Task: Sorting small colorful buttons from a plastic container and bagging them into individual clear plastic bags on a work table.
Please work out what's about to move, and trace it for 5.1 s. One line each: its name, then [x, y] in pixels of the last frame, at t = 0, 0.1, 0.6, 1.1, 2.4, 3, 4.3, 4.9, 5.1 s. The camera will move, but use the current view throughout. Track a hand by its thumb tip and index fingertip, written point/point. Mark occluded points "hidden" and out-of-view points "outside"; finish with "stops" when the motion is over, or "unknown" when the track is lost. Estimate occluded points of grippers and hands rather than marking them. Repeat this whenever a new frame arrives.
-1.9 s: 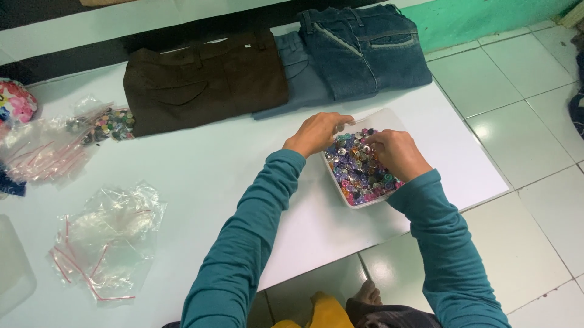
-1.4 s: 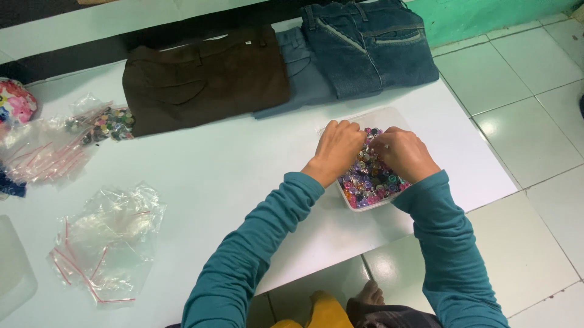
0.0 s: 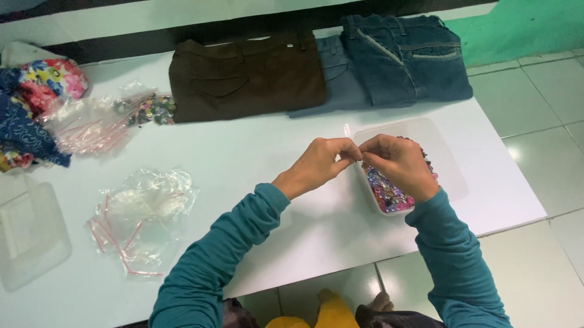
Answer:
small gray button: hidden [332, 159] hidden hidden [276, 173] stops
small dark round button: hidden [337, 160] hidden hidden [289, 175] stops
left hand: [351, 162]/[359, 158] [326, 164]/[335, 154] [285, 179]/[293, 173] [278, 179]/[283, 176] [385, 153]/[388, 156] [387, 154]/[392, 154] [402, 152]/[398, 157] [398, 155]/[399, 154] [393, 156]/[395, 154]
right hand: [361, 159]/[358, 151] [339, 160]/[335, 151] [304, 175]/[298, 170] [294, 176]/[288, 172] [404, 164]/[403, 158] [411, 167]/[407, 165] [420, 159]/[418, 155] [408, 156]/[410, 151] [405, 155]/[404, 153]

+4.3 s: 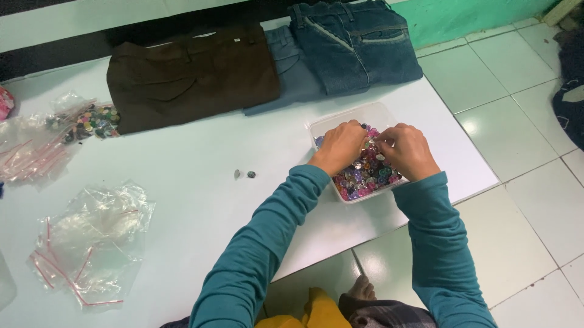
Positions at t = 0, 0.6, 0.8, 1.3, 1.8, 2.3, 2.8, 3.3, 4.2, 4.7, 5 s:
small gray button: hidden hidden hidden [343, 146] [254, 163] [242, 186] [243, 187] [239, 189] stops
small silvery button: hidden hidden hidden [348, 143] [263, 162] [251, 183] [252, 188] stops
left hand: [362, 138]/[359, 143] [357, 142]/[358, 141] [352, 143]/[354, 142] [339, 142]/[342, 141] [252, 161]/[256, 159] [239, 186]/[241, 181] [241, 189]/[241, 186] [242, 160]/[242, 157] [356, 144]/[357, 146] [352, 142]/[352, 141] [353, 140]/[353, 141]
right hand: [381, 143]/[379, 140] [367, 142]/[369, 137] [363, 142]/[363, 139] [350, 141]/[345, 138] [262, 159]/[260, 153] [255, 187]/[248, 177] [255, 192]/[250, 184] [270, 179]/[262, 172] [379, 137]/[375, 136] [380, 139]/[380, 142] [379, 137]/[378, 141]

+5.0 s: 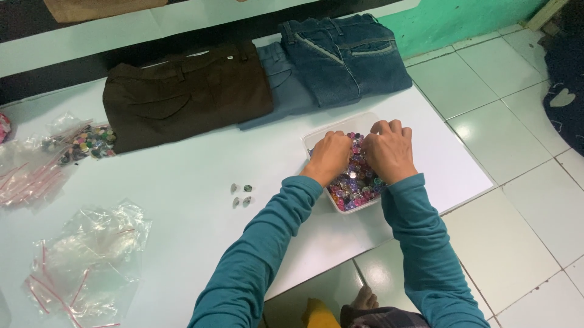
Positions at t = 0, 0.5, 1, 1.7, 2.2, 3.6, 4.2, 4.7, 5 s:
small dark gray button: hidden hidden [273, 171] [250, 198] [236, 214] [229, 212] stops
small brown button: hidden hidden [281, 170] [254, 207] [249, 209] stops
small shiny dark button: hidden hidden hidden hidden hidden hidden [325, 157] [262, 171] [228, 179]
small shiny round button: hidden hidden hidden hidden hidden hidden [331, 154] [254, 172] [241, 178]
left hand: [345, 150]/[345, 151] [335, 145]/[336, 142] [268, 175]/[272, 172] [233, 213]/[234, 210] [231, 211]/[232, 208] [320, 150]/[323, 154] [320, 155]/[323, 153] [234, 174]/[237, 169] [228, 177]/[228, 175]
right hand: [370, 146]/[369, 150] [342, 140]/[342, 137] [280, 177]/[274, 164] [255, 207]/[249, 204] [251, 208]/[246, 202] [349, 150]/[345, 146] [333, 158]/[329, 149] [257, 178]/[250, 170] [245, 181]/[238, 178]

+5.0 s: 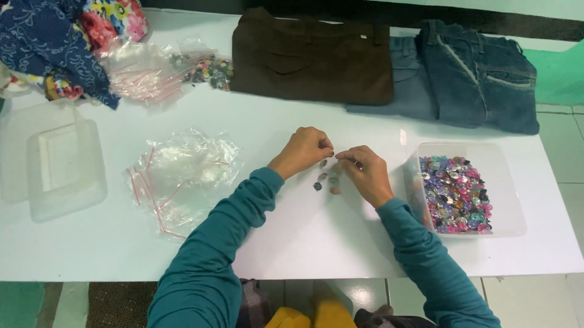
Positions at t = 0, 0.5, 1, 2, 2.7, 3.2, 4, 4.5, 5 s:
left hand: [332, 152]/[330, 149] [329, 156]/[329, 153] [328, 159]/[327, 148] [427, 159]/[436, 149] [428, 162]/[431, 166] [439, 161]/[452, 162] [324, 198]/[328, 193] [317, 196]/[320, 192] [243, 184]/[247, 175]
right hand: [344, 162]/[339, 156] [342, 159]/[337, 155] [340, 158]/[338, 153] [448, 157]/[441, 150] [454, 177]/[446, 169] [464, 164]/[459, 155] [345, 200]/[338, 191] [333, 201]/[328, 193] [288, 191]/[282, 185]

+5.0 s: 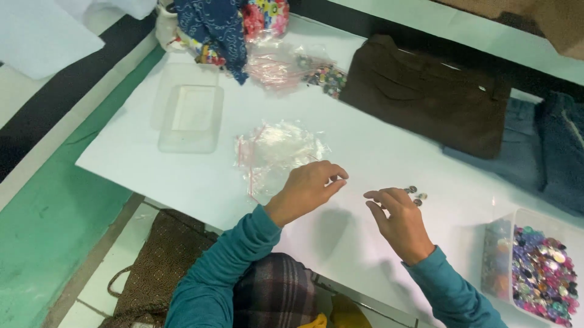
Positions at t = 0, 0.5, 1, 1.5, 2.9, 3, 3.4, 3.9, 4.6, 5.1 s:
small shiny round button: [422, 196] [422, 196] [422, 196] [422, 196] hidden hidden hidden hidden [427, 194] [427, 179]
small clear zip bag with red strip: hidden [267, 180] [270, 178] [300, 177] [414, 181] [413, 181] [412, 183] [408, 181] [406, 185] [405, 186]
left hand: [342, 181]/[345, 175] [254, 182]/[251, 168] [260, 179]/[253, 168] [296, 171]/[291, 170] [414, 198]/[427, 159] [413, 197]/[427, 166] [412, 197]/[422, 166] [408, 201]/[420, 171] [407, 203]/[414, 174] [406, 204]/[414, 174]
right hand: [371, 203]/[368, 196] [280, 169]/[273, 150] [285, 167]/[282, 161] [309, 173]/[304, 163] [413, 186]/[415, 179] [409, 188]/[409, 182] [421, 193]/[411, 188] [430, 195]/[409, 188] [428, 195]/[425, 186] [429, 181]/[426, 173]

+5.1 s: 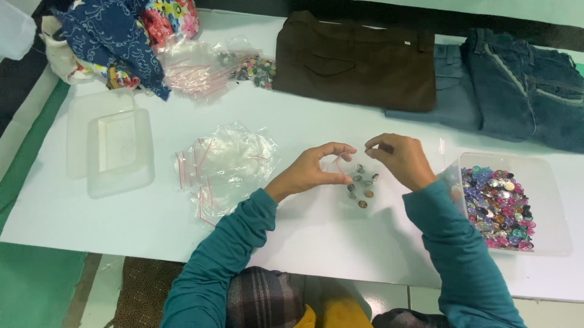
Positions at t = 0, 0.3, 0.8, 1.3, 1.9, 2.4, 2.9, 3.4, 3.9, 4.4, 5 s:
small gray button: [360, 169] [360, 169] [360, 169] [360, 169] [360, 169] [358, 162] [350, 159] hidden hidden hidden hidden
small gray button: [358, 178] [358, 178] [358, 178] [358, 178] [358, 178] [358, 178] [358, 178] [358, 178] [358, 178] [355, 176] [350, 165]
small silvery button: [367, 183] [367, 183] [367, 183] [367, 183] [367, 183] [367, 183] [367, 183] [367, 183] [367, 183] [362, 181] [354, 167]
small shiny round button: [370, 150] [366, 154] [352, 163] hidden hidden hidden hidden hidden hidden hidden hidden
right hand: [372, 152]/[367, 144] [370, 157]/[366, 148] [361, 164]/[356, 157] [357, 164]/[353, 154] [375, 175]/[369, 159] [363, 160]/[357, 153] [355, 162]/[348, 152] [352, 163]/[345, 154] [368, 166]/[363, 156] [361, 178]/[357, 173] [356, 170]/[347, 162]

